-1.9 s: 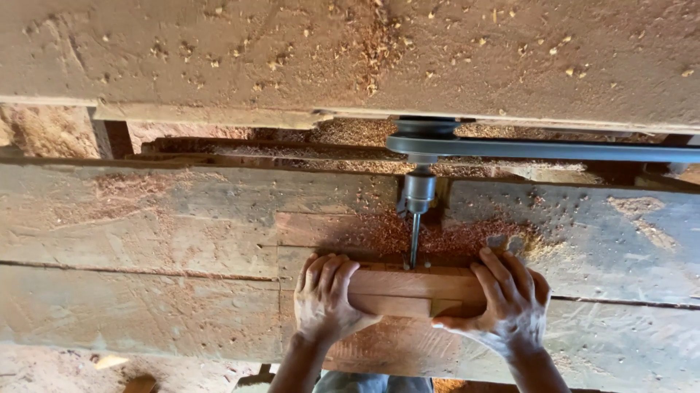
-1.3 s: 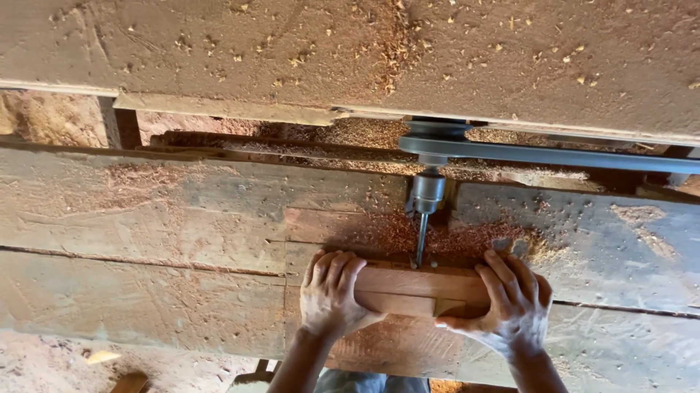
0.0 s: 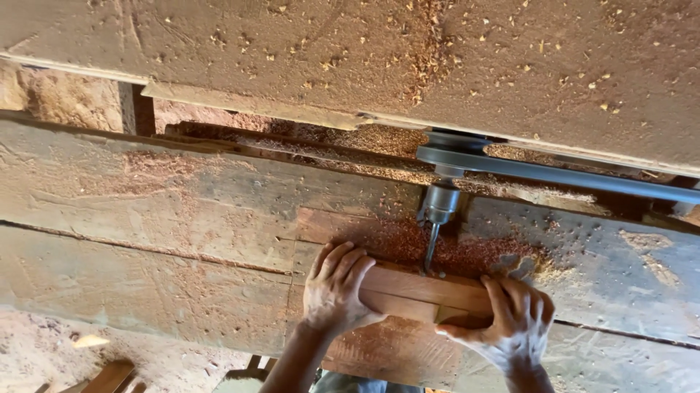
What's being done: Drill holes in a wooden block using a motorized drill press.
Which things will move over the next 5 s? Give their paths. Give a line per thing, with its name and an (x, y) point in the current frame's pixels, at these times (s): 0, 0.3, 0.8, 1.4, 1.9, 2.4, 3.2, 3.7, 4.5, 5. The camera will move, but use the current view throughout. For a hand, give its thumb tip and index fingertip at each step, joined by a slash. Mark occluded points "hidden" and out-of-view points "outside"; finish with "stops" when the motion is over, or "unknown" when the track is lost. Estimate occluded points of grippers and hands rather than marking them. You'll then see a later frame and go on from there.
left hand: (386, 298)/(371, 260) (391, 298)/(372, 262) (399, 298)/(375, 257) (403, 318)/(371, 278) (402, 307)/(377, 267) (396, 305)/(372, 266) (397, 308)/(374, 264) (401, 303)/(375, 257) (400, 301)/(375, 264) (406, 311)/(373, 272)

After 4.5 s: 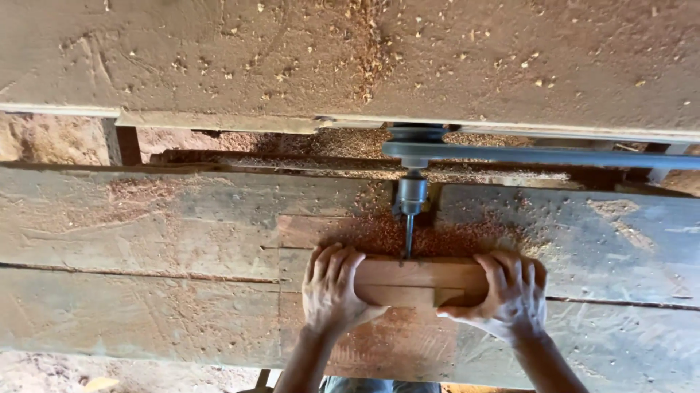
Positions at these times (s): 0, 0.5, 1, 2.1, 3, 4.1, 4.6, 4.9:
left hand: (392, 289)/(363, 254) (399, 297)/(362, 263) (394, 295)/(357, 260) (390, 282)/(363, 248) (391, 301)/(358, 245) (385, 297)/(362, 250) stops
right hand: (439, 307)/(484, 254) (440, 309)/(481, 251) (438, 305)/(476, 248) (435, 301)/(478, 250) (434, 297)/(472, 241) (427, 304)/(472, 249) stops

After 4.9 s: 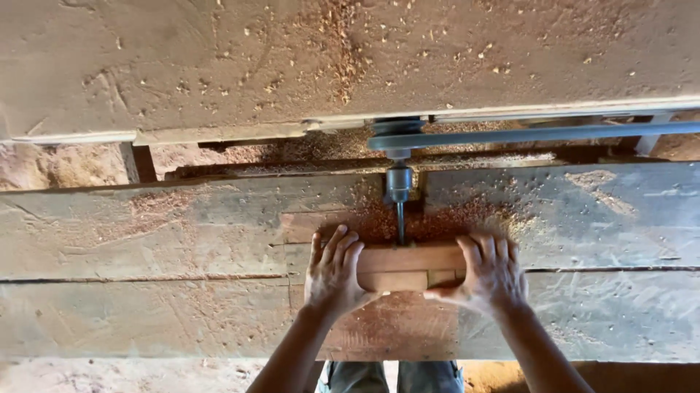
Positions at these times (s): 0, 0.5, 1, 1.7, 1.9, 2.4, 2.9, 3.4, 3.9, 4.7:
left hand: (381, 287)/(357, 241) (379, 285)/(356, 247) (378, 282)/(360, 239) (378, 276)/(359, 239) (386, 273)/(352, 240) (376, 289)/(359, 231) (379, 276)/(354, 236) (376, 276)/(353, 239) (378, 277)/(354, 237) (391, 282)/(356, 244)

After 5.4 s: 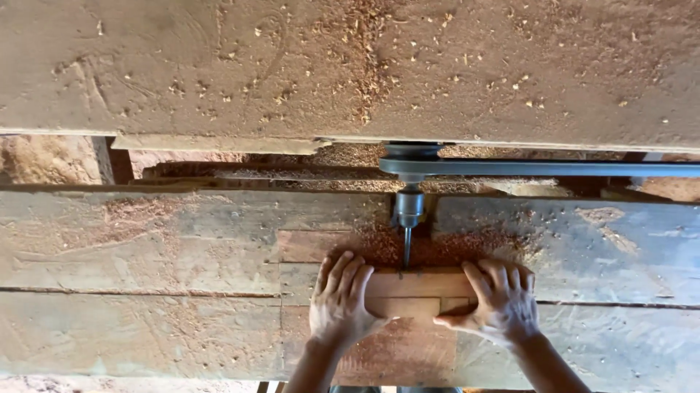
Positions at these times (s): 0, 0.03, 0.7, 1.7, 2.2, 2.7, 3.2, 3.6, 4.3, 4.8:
reddish wooden block: (427, 294) (427, 293) (419, 291) (403, 305) (403, 297) (401, 299) (403, 297) (405, 296) (405, 289) (404, 290)
left hand: (394, 308)/(369, 267) (395, 308)/(368, 267) (392, 307)/(361, 267) (380, 323)/(356, 279) (388, 315)/(358, 272) (382, 312)/(356, 273) (375, 318)/(357, 271) (379, 320)/(357, 269) (379, 312)/(361, 263) (376, 309)/(361, 263)
right hand: (433, 315)/(468, 260) (433, 314)/(468, 260) (427, 315)/(455, 260) (436, 300)/(456, 285) (438, 288)/(455, 270) (447, 273)/(453, 278) (451, 271)/(454, 275) (456, 270)/(457, 273) (460, 265)/(456, 268) (458, 264)/(455, 267)

